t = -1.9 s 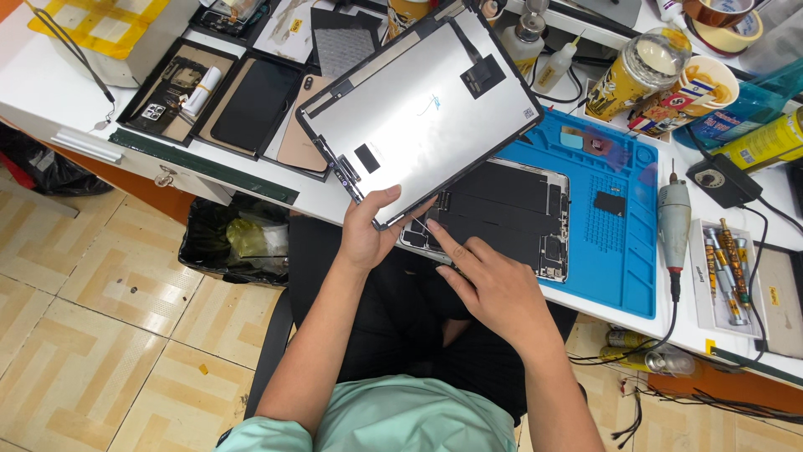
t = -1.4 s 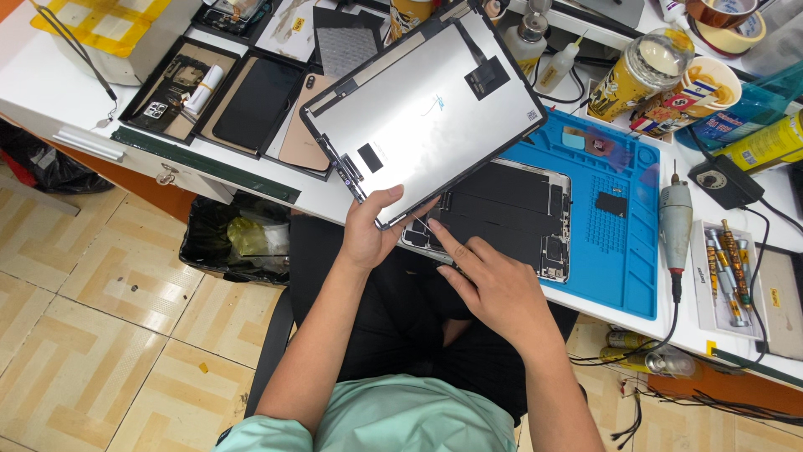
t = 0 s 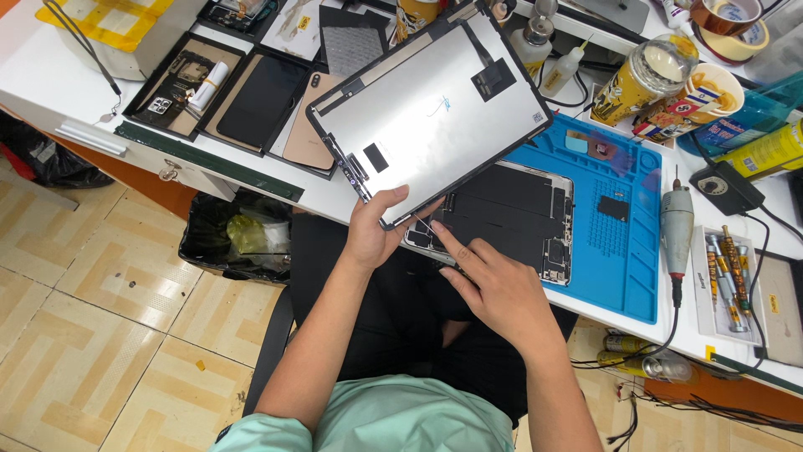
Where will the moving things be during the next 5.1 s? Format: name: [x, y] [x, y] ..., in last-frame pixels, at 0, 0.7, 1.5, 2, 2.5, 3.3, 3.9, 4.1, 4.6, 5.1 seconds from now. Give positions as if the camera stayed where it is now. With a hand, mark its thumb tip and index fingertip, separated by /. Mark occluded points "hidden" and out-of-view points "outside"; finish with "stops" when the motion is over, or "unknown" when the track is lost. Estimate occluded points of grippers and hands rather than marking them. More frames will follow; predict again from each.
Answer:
tablet display panel with silver back: [429, 114] [428, 114] [427, 114] [428, 114] [429, 116] [428, 113] [407, 102] [414, 106] [537, 56] [536, 101]
yellow-black glue remover tool with thin metal shaft: [459, 269] [457, 271] [456, 271] [457, 269] [455, 271] [458, 273] [450, 240] [461, 253] [554, 257] [553, 435]
left hand: [407, 200]/[415, 170] [406, 204]/[411, 174] [407, 199]/[417, 170] [408, 199]/[417, 169] [410, 198]/[418, 169] [409, 199]/[417, 169] [408, 203]/[417, 192] [413, 211]/[423, 209] [517, 179]/[533, 146] [499, 213]/[526, 188]
right hand: [445, 278]/[436, 232] [442, 279]/[431, 236] [441, 278]/[430, 236] [441, 277]/[432, 233] [439, 276]/[430, 234] [438, 280]/[430, 236] [413, 221]/[446, 210] [427, 231]/[454, 223] [529, 228]/[554, 218] [516, 405]/[546, 412]

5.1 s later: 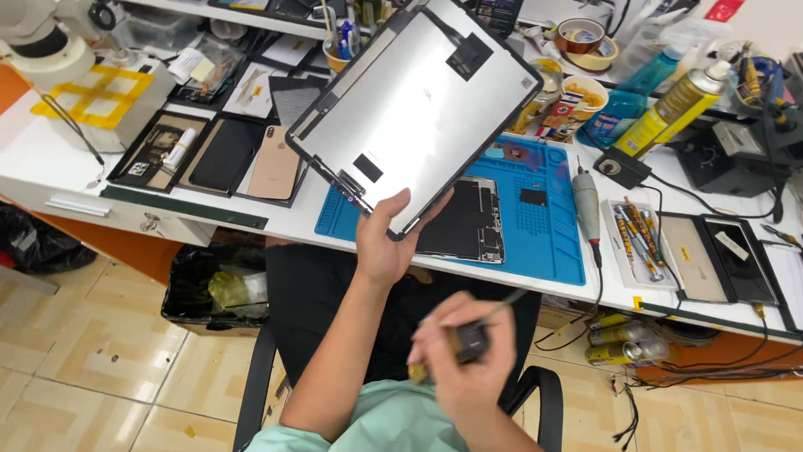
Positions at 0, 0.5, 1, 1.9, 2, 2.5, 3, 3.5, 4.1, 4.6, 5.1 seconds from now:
tablet display panel with silver back: [414, 116] [363, 123] [361, 134] [365, 135] [364, 135] [365, 135] [370, 133] [369, 134] [372, 134] [357, 132] [358, 137]
yellow-black glue remover tool with thin metal shaft: [459, 345] [441, 345] [436, 331] [428, 322] [428, 322] [424, 319] [423, 316] [420, 316] [419, 317] [426, 317] [414, 366]
left hand: [407, 200]/[427, 180] [369, 252]/[343, 286] [371, 261]/[341, 287] [363, 251]/[352, 265] [364, 251]/[350, 265] [364, 243]/[423, 250] [366, 241]/[404, 252] [367, 237]/[392, 236] [370, 238]/[389, 262] [348, 200]/[376, 173] [349, 203]/[338, 181]
right hand: [431, 331]/[451, 329] [433, 368]/[435, 295] [422, 340]/[422, 278] [414, 333]/[412, 272] [412, 334]/[411, 273] [410, 332]/[409, 273] [410, 332]/[409, 273] [405, 333]/[406, 271] [404, 335]/[406, 271] [428, 331]/[411, 279] [426, 335]/[409, 320]

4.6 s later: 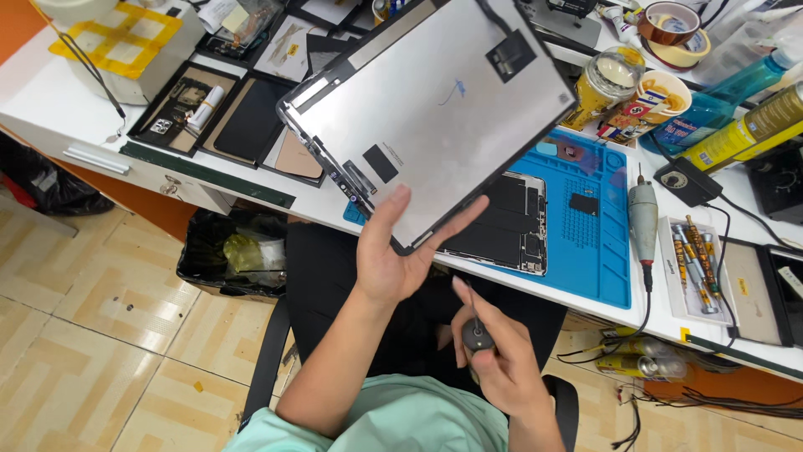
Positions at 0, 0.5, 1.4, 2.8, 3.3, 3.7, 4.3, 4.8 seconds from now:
tablet display panel with silver back: [430, 116] [412, 114] [422, 121] [415, 124] [408, 116] [415, 119] [423, 142] [415, 143]
yellow-black glue remover tool with thin metal shaft: [477, 338] [445, 375] [427, 361] [427, 369] [426, 369] [427, 370] [435, 362] [428, 370]
left hand: [407, 195]/[443, 168] [393, 188]/[382, 160] [431, 238]/[418, 192] [429, 232]/[413, 189] [425, 227]/[414, 187] [424, 233]/[410, 187] [452, 272]/[428, 304] [441, 265]/[436, 224]
right hand: [480, 356]/[460, 289] [461, 343]/[443, 324] [448, 327]/[434, 331] [442, 318]/[435, 320] [436, 318]/[432, 335] [434, 325]/[427, 335] [435, 326]/[427, 359] [432, 322]/[427, 344]

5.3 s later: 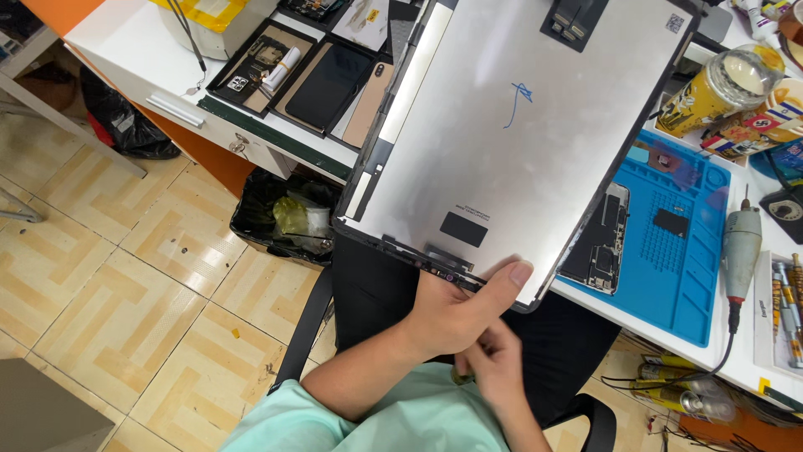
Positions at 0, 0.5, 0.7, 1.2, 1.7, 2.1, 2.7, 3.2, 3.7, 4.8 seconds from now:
tablet display panel with silver back: [509, 132] [525, 136] [528, 135] [535, 133] [524, 128] [498, 112] [485, 107] [426, 87] [431, 93] [444, 94]
yellow-black glue remover tool with thin metal shaft: [460, 374] [565, 303] [559, 296] [586, 280] [586, 272] [543, 364] [480, 399] [560, 275] [554, 272] [564, 270]
left hand: [529, 271]/[477, 302] [533, 263]/[537, 227] [531, 266]/[535, 225] [386, 206]/[472, 176] [455, 219]/[469, 195] [450, 196]/[474, 196] [448, 202]/[477, 198] [415, 169]/[447, 155] [413, 181]/[446, 169] [423, 185]/[437, 165]
right hand: [457, 338]/[456, 326] [553, 249]/[563, 215] [548, 239]/[562, 215] [564, 224]/[577, 197] [563, 217]/[574, 192] [572, 295]/[546, 316] [493, 399]/[458, 382] [544, 278]/[551, 231] [529, 271]/[539, 222] [540, 274]/[540, 227]

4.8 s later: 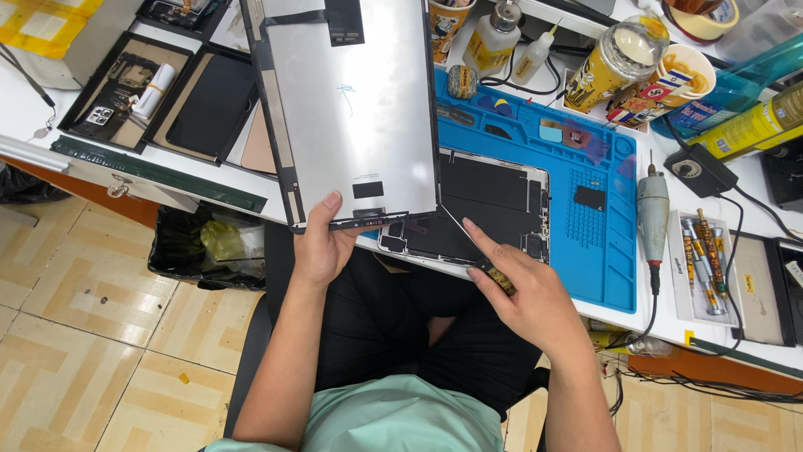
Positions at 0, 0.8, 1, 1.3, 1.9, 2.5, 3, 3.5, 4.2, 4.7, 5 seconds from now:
tablet display panel with silver back: [344, 103] [341, 100] [341, 101] [342, 102] [349, 102] [352, 105] [399, 150] [473, 215] [483, 216] [472, 202] [490, 190]
yellow-black glue remover tool with thin metal shaft: [494, 274] [491, 275] [490, 278] [484, 278] [481, 278] [479, 278] [538, 306] [625, 322] [634, 326] [589, 319] [572, 326]
left hand: [341, 203]/[352, 179] [332, 200]/[368, 183] [332, 200]/[370, 184] [336, 201]/[372, 185] [340, 202]/[371, 187] [341, 200]/[377, 188] [357, 227]/[389, 221] [402, 311]/[347, 344] [400, 328]/[431, 333] [383, 275]/[344, 305] [383, 312]/[415, 274]
right hand: [472, 281]/[466, 233] [470, 283]/[463, 235] [468, 283]/[461, 238] [465, 284]/[457, 241] [461, 284]/[453, 240] [460, 286]/[451, 243] [540, 292]/[553, 272] [585, 338]/[637, 308] [595, 343]/[644, 315] [547, 315]/[606, 294] [545, 316]/[591, 296]

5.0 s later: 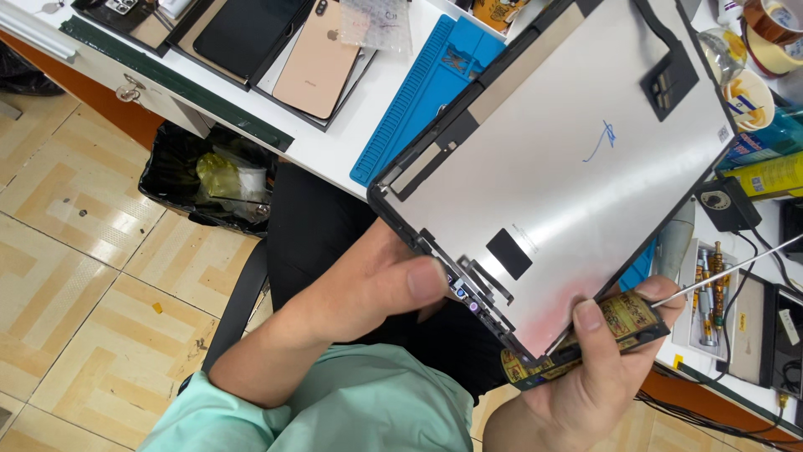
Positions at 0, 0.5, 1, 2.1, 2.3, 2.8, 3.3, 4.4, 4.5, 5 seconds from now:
tablet display panel with silver back: [571, 169] [665, 179] [680, 195] [676, 199] [671, 197] [665, 193] [680, 201] [622, 180] [627, 178] [635, 178]
yellow-black glue remover tool with thin metal shaft: [615, 329] [641, 353] [639, 375] [638, 373] [636, 369] [636, 366] [627, 378] [616, 343] stops
left hand: [443, 277]/[466, 244] [496, 320]/[501, 287] [501, 316]/[503, 300] [502, 318]/[502, 313] [499, 318]/[506, 315] [499, 322]/[506, 320] [502, 311]/[492, 312] [468, 306]/[474, 310] [468, 306]/[477, 313] [311, 234]/[295, 261]
right hand: [588, 314]/[641, 302] [628, 331]/[685, 333] [621, 346]/[684, 373] [622, 352]/[680, 374] [617, 350]/[679, 367] [614, 348]/[680, 355] [613, 348]/[686, 358] [588, 315]/[651, 334] [593, 312]/[652, 332] [601, 317]/[655, 327]

